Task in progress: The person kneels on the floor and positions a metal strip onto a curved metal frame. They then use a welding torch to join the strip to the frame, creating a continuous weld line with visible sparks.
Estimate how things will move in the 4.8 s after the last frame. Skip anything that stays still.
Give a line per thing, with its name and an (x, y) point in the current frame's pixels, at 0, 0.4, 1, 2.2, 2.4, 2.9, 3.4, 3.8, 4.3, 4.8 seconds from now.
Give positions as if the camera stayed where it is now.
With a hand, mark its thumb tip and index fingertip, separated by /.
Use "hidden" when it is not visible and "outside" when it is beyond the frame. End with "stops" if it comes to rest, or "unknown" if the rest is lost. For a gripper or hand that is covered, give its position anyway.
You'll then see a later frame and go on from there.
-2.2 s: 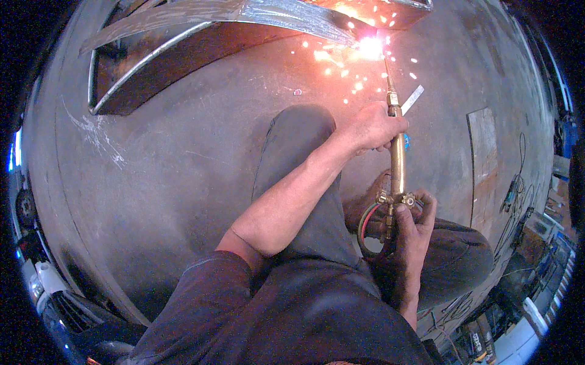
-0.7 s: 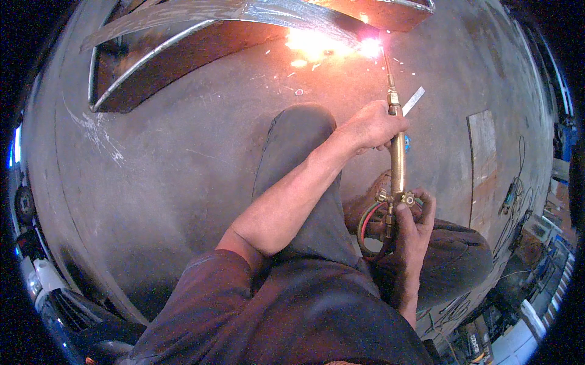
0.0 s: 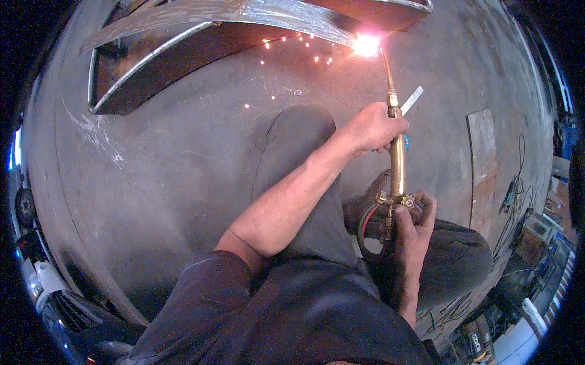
brass gas welding torch: (398, 153) (398, 153) (398, 152) (398, 153) (398, 153) (397, 152) (398, 152) (398, 151) (422, 146) (417, 146)
left hand: (406, 125)/(398, 133) (406, 126)/(397, 133) (404, 125)/(396, 135) (406, 125)/(399, 131) (406, 124)/(399, 131) (404, 124)/(398, 133) (406, 122)/(400, 129) (406, 122)/(398, 130) (428, 116)/(420, 119) (424, 119)/(415, 121)
right hand: (397, 206)/(410, 196) (400, 206)/(411, 196) (398, 205)/(412, 195) (399, 205)/(411, 193) (399, 205)/(411, 192) (397, 204)/(412, 192) (399, 204)/(412, 192) (398, 203)/(412, 192) (424, 197)/(434, 187) (426, 194)/(433, 188)

